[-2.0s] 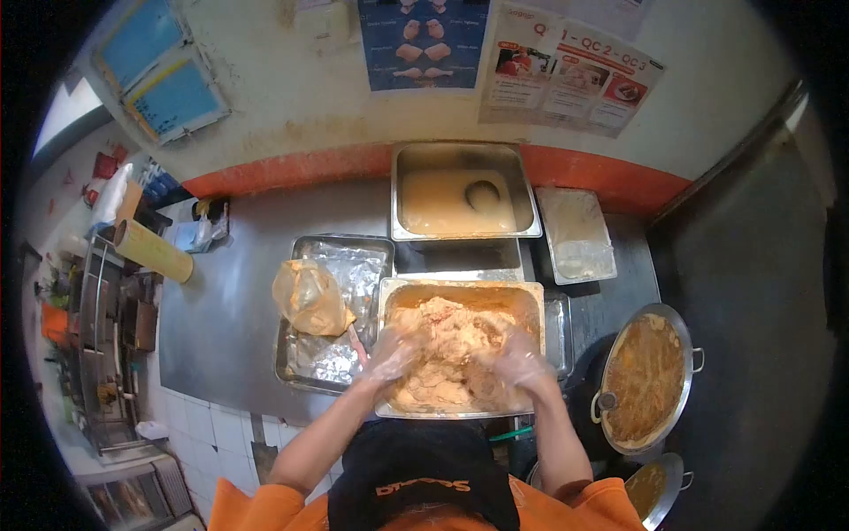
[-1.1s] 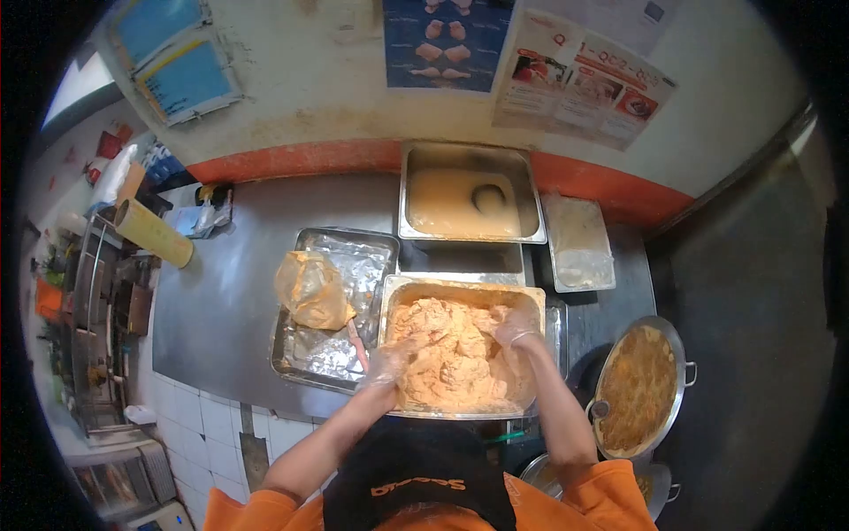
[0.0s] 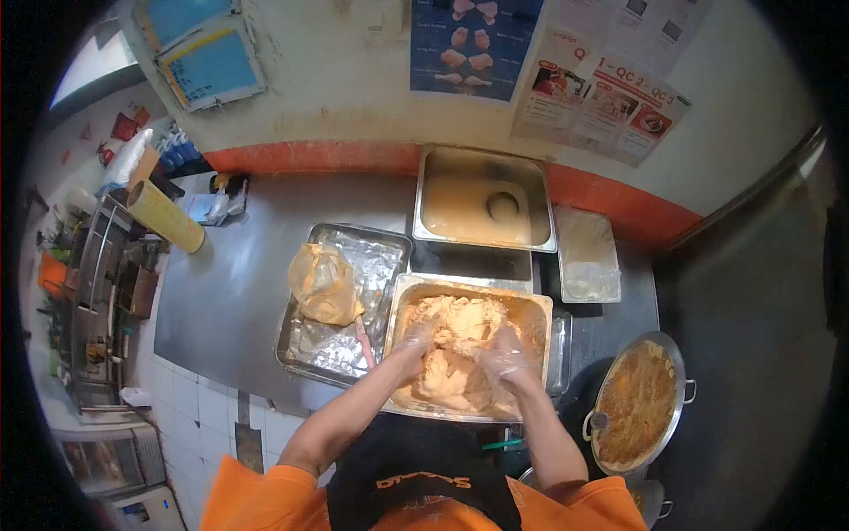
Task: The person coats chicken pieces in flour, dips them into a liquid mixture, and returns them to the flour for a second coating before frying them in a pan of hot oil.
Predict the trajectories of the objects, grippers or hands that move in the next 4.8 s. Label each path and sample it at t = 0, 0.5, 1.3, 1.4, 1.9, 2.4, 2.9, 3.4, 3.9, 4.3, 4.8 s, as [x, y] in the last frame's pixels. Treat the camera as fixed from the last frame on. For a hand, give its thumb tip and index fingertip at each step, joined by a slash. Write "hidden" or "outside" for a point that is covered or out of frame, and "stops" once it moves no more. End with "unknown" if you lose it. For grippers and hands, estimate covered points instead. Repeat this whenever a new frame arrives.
left hand: [441, 318]/[448, 331] [450, 323]/[454, 335] [435, 326]/[436, 329] [425, 327]/[425, 328] [438, 316]/[433, 327] [451, 339]/[446, 339] [424, 354]/[429, 347] [442, 348]/[450, 349] [448, 325]/[433, 339] [448, 297]/[446, 310] [463, 307]/[446, 318]
right hand: [468, 349]/[481, 332] [463, 338]/[476, 328] [473, 349]/[491, 339] [489, 345]/[499, 340] [468, 339]/[487, 336] [470, 358]/[487, 349] [490, 381]/[503, 366] [486, 357]/[494, 358] [475, 339]/[482, 332] [503, 367]/[505, 362] [490, 364]/[504, 350]

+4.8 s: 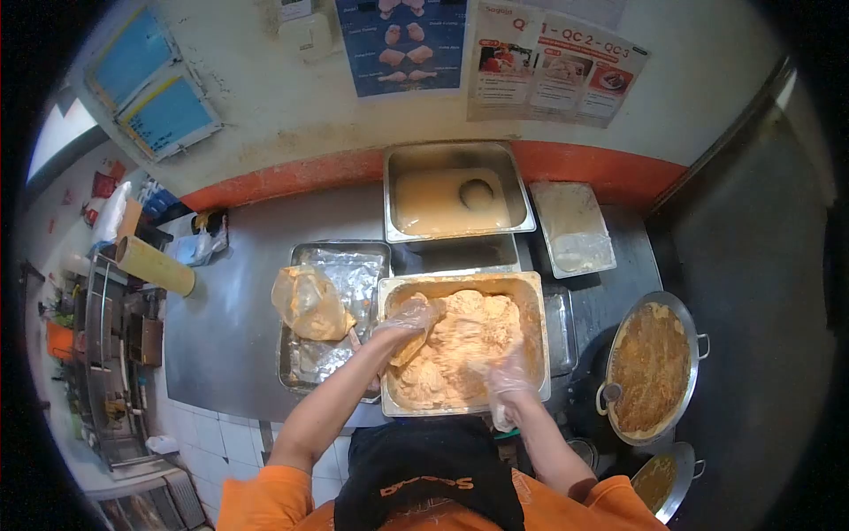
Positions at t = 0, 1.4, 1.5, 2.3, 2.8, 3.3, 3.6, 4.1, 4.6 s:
left hand: [445, 302]/[434, 315] [428, 320]/[430, 322] [426, 321]/[429, 325] [434, 324]/[447, 329] [424, 300]/[429, 317] [416, 341]/[428, 340] [442, 321]/[453, 323] [431, 295]/[428, 303] [433, 333]/[418, 333]
right hand: [483, 355]/[496, 338] [461, 324]/[471, 322] [463, 327]/[470, 322] [466, 326]/[479, 311] [470, 324]/[477, 317] [478, 334]/[500, 327] [455, 333]/[474, 323] [476, 323]/[487, 315] [462, 376]/[465, 358]

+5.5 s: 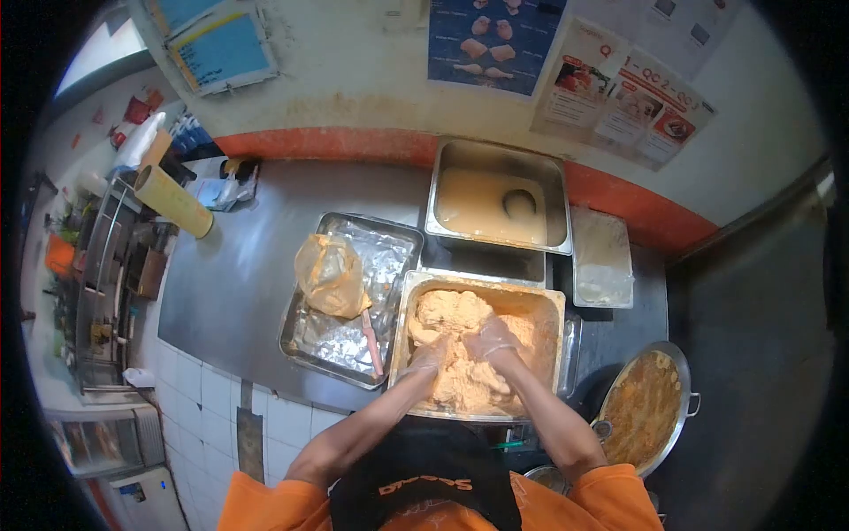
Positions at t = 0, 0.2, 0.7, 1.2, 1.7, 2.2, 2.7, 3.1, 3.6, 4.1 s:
flour-coated chicken pieces: [460, 340] [462, 344] [461, 341] [466, 351] [464, 344] [467, 345] [470, 344] [466, 345] [472, 347] [475, 350]
left hand: [448, 333]/[456, 336] [440, 341]/[455, 340] [437, 323]/[431, 327] [454, 368]/[459, 342] [435, 332]/[446, 321] [449, 330]/[457, 338] [475, 312]/[455, 320] [454, 324]/[436, 320] [476, 316]/[450, 314] [484, 307]/[455, 309]
right hand: [461, 332]/[474, 316] [475, 339]/[493, 327] [458, 326]/[473, 329] [490, 388]/[507, 385] [501, 372]/[519, 367] [480, 356]/[498, 350] [484, 341]/[485, 341] [502, 356]/[518, 352] [482, 340]/[475, 339] [526, 351]/[516, 352]

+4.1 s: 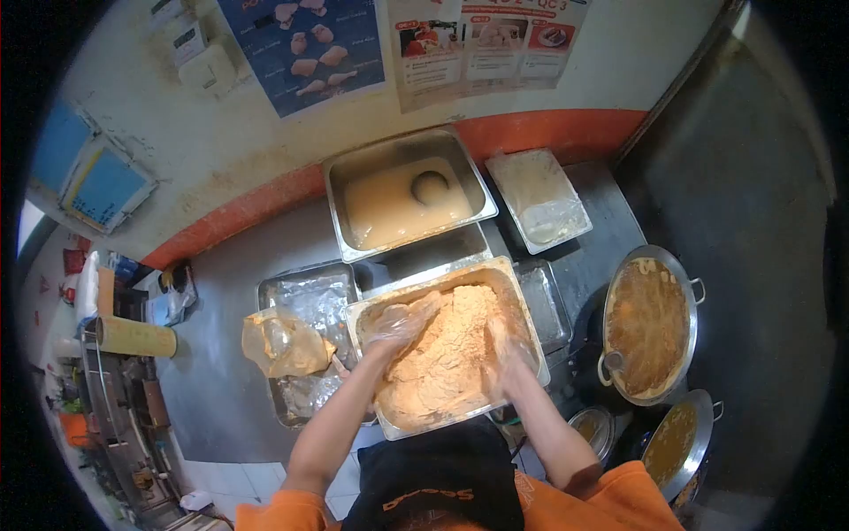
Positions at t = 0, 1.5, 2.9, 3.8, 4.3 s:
flour-coated chicken pieces: [447, 348] [439, 348] [468, 348] stops
left hand: [430, 307]/[409, 319] [416, 341]/[427, 343] [384, 333]/[417, 326] [449, 377]/[444, 326] [436, 421]/[423, 379]
right hand: [495, 328]/[488, 332] [463, 342]/[472, 339] [446, 338]/[449, 324] [459, 485]/[482, 460] [577, 520]/[581, 513]

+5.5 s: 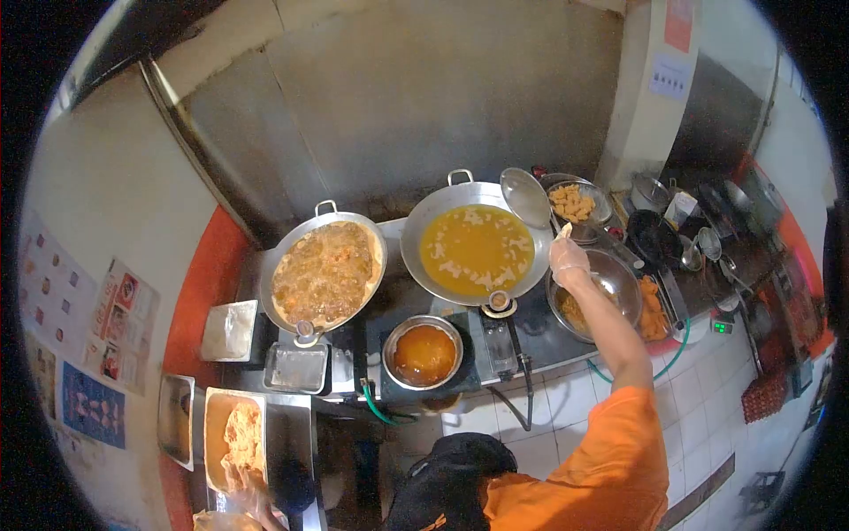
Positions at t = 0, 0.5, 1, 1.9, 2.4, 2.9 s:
long-handled metal mesh strainer: [527, 199] [478, 240] [444, 250] [429, 266] [424, 330] [423, 347]
right hand: [558, 250]/[559, 252] [516, 283]/[521, 283] [503, 283]/[508, 282] [508, 307]/[509, 305] [514, 367]/[505, 341] [478, 396]/[484, 381]

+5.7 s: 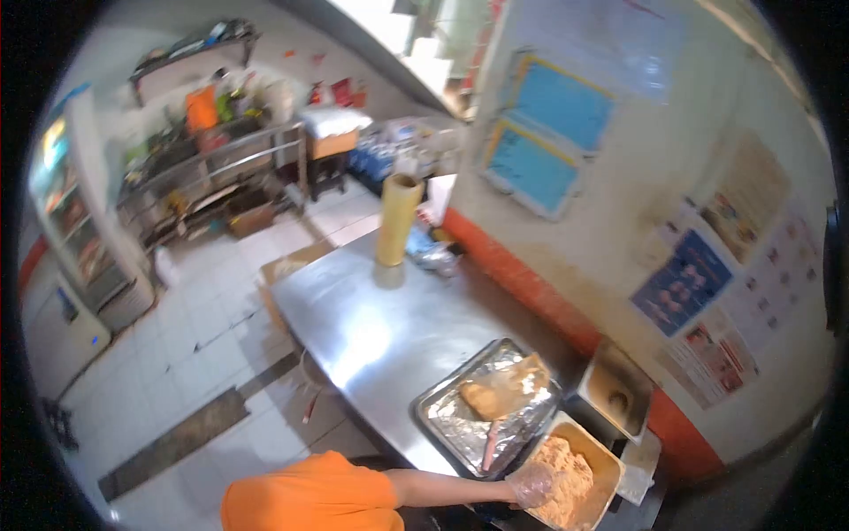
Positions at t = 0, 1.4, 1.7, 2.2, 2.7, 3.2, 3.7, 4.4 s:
flour-coated chicken pieces: [562, 478] [564, 476] [568, 476] [567, 475] [582, 471] [566, 475] [575, 475] [561, 474]
left hand: [545, 494]/[563, 473] [566, 457]/[549, 458] [571, 468]/[555, 472] [573, 460]/[558, 461] [571, 466]/[565, 460] [577, 443]/[557, 443] [584, 448]/[569, 454] [559, 454]/[559, 461]
right hand: [585, 520]/[592, 516] [565, 491]/[560, 490] [573, 478]/[570, 477] [567, 493]/[562, 500] [589, 480]/[593, 477] [597, 478]/[585, 478] [580, 483]/[587, 475] [574, 466]/[571, 470]

